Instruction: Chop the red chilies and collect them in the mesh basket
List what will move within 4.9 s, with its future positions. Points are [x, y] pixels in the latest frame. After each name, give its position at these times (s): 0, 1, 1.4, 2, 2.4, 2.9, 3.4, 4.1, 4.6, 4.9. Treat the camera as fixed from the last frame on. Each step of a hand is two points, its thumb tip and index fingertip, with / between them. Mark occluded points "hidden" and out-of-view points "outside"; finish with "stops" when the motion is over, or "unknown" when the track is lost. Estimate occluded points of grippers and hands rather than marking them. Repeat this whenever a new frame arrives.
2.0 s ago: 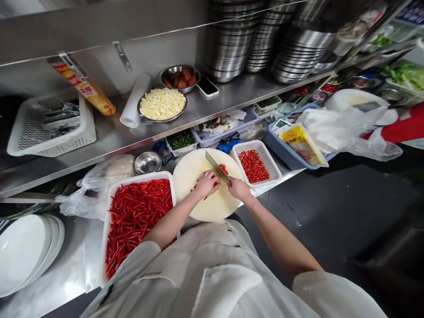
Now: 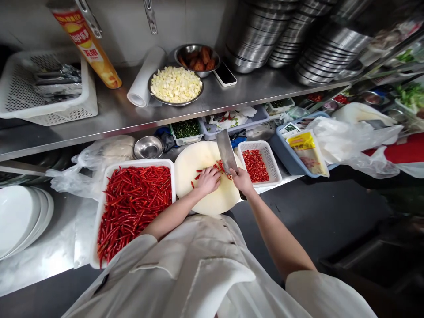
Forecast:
steel cleaver: [227, 152] [209, 157] [206, 157] [204, 158] [204, 160] [200, 161] [200, 163] [213, 165] [205, 164] [202, 164]
bunch of whole red chilies: [211, 173] [212, 180] [210, 182] [209, 183] [209, 184] [207, 184] [206, 184] [210, 183] stops
left hand: [219, 181]/[222, 177] [216, 184]/[216, 179] [214, 184]/[214, 177] [212, 187]/[212, 180] [211, 187]/[211, 182] [209, 188]/[209, 182] [207, 189]/[208, 185] [211, 184]/[212, 182] stops
right hand: [231, 169]/[230, 172] [220, 171]/[221, 172] [217, 170]/[218, 172] [216, 173]/[217, 175] [214, 173]/[215, 175] [213, 177]/[215, 178] [212, 179]/[214, 180] [222, 178]/[223, 180] [216, 177]/[218, 179] [214, 177]/[216, 179]

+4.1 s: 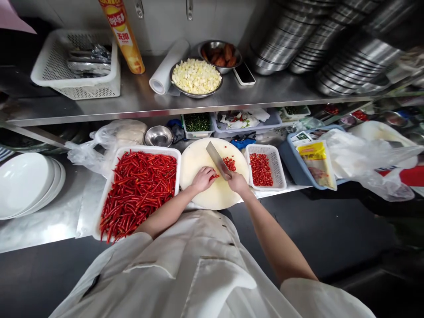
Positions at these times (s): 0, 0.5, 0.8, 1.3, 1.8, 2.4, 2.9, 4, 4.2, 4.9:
steel cleaver: [218, 161] [211, 159] [208, 158] [208, 157] [206, 161] [203, 162] [199, 161] [199, 166] [198, 164] [205, 163]
bunch of whole red chilies: [213, 178] [213, 179] [212, 179] [212, 176] [209, 182] [208, 182] [206, 182] [203, 183] [200, 179] [200, 177]
left hand: [214, 179]/[216, 177] [214, 180]/[216, 180] [213, 181]/[215, 180] [212, 183]/[213, 182] [209, 183]/[211, 183] [206, 185]/[208, 184] [204, 187]/[207, 186] [201, 186]/[203, 184] [198, 187]/[200, 185] [197, 178]/[200, 177]
right hand: [226, 175]/[226, 177] [220, 173]/[222, 175] [218, 173]/[220, 175] [218, 175]/[220, 177] [214, 176]/[216, 178] [212, 178]/[213, 180] [210, 180]/[212, 182] [209, 181]/[211, 183] [208, 181]/[210, 182] [213, 180]/[213, 185]

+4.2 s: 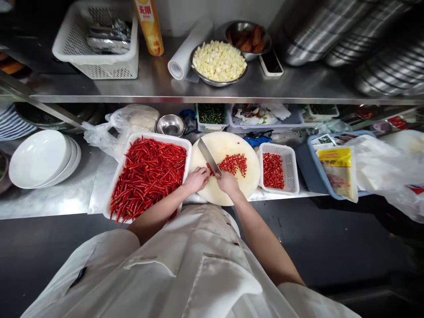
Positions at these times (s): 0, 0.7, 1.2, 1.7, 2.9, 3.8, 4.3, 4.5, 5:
steel cleaver: [209, 156] [216, 156] [207, 156] [207, 154] [203, 159] [205, 159] [257, 160] [245, 157] [244, 174]
pile of chopped red chilies: [233, 164] [233, 164] [233, 164] [233, 164] [233, 164] [233, 164] [239, 159] [244, 154] [245, 175]
left hand: [206, 179]/[209, 178] [207, 170]/[209, 170] [210, 174]/[211, 173] [208, 176]/[210, 176] [203, 178]/[207, 177] [203, 178]/[205, 179] [228, 175]/[228, 154] [240, 163]/[238, 141] [237, 192]/[240, 165]
right hand: [217, 175]/[219, 176] [222, 174]/[222, 179] [217, 172]/[218, 174] [215, 173]/[217, 175] [213, 176]/[215, 179] [213, 177]/[213, 180] [259, 177]/[257, 181] [250, 175]/[249, 178] [248, 194]/[246, 195]

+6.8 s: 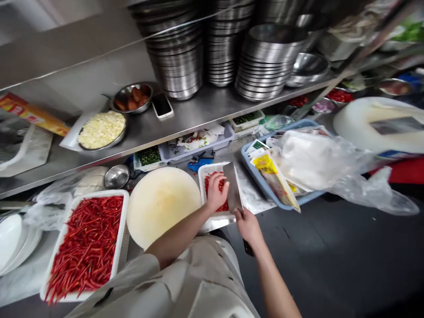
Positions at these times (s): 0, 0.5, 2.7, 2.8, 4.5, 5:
steel cleaver: [232, 186] [224, 182] hidden hidden [191, 209] [178, 181]
bunch of whole red chilies: hidden hidden [135, 214] [145, 213] [149, 212] [158, 208]
left hand: [225, 183]/[226, 179] [147, 204]/[150, 200] [151, 207]/[153, 199] [161, 206]/[163, 197] [167, 168]/[166, 171] [150, 206]/[153, 194]
right hand: [236, 210]/[233, 213] [226, 203]/[230, 210] unknown

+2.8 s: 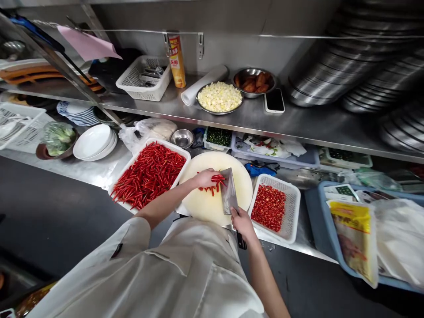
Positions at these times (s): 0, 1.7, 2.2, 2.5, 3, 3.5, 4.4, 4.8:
steel cleaver: hidden [246, 204] [249, 174] [238, 183] [221, 197] [221, 190] [224, 217] [232, 208]
left hand: [217, 184]/[221, 177] [261, 158]/[250, 159] [208, 178]/[212, 169] [202, 170]/[202, 167] [209, 176]/[210, 174] [206, 176]/[210, 176] [214, 183]/[214, 183] [211, 179]/[211, 170]

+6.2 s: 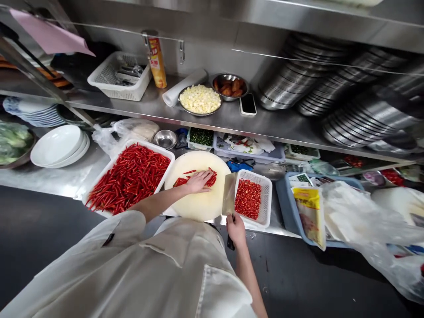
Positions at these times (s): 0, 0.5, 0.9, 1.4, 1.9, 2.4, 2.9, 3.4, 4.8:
steel cleaver: [229, 193] [231, 190] [226, 176] [210, 163] [207, 162] [206, 160] [208, 160] [209, 162] [208, 163]
left hand: [210, 189]/[213, 174] [214, 185]/[211, 172] [213, 185]/[212, 170] [212, 184]/[213, 182] [212, 183]/[213, 181] [210, 183]/[212, 182] [209, 183]/[211, 182] [209, 184]/[211, 182] [206, 180]/[205, 168]
right hand: [228, 212]/[224, 216] [233, 208]/[229, 208] [234, 190]/[232, 192] [219, 174]/[220, 176] [216, 174]/[218, 178] [216, 175]/[218, 177] [214, 174]/[216, 177] [214, 175]/[216, 179] [212, 176]/[211, 178]

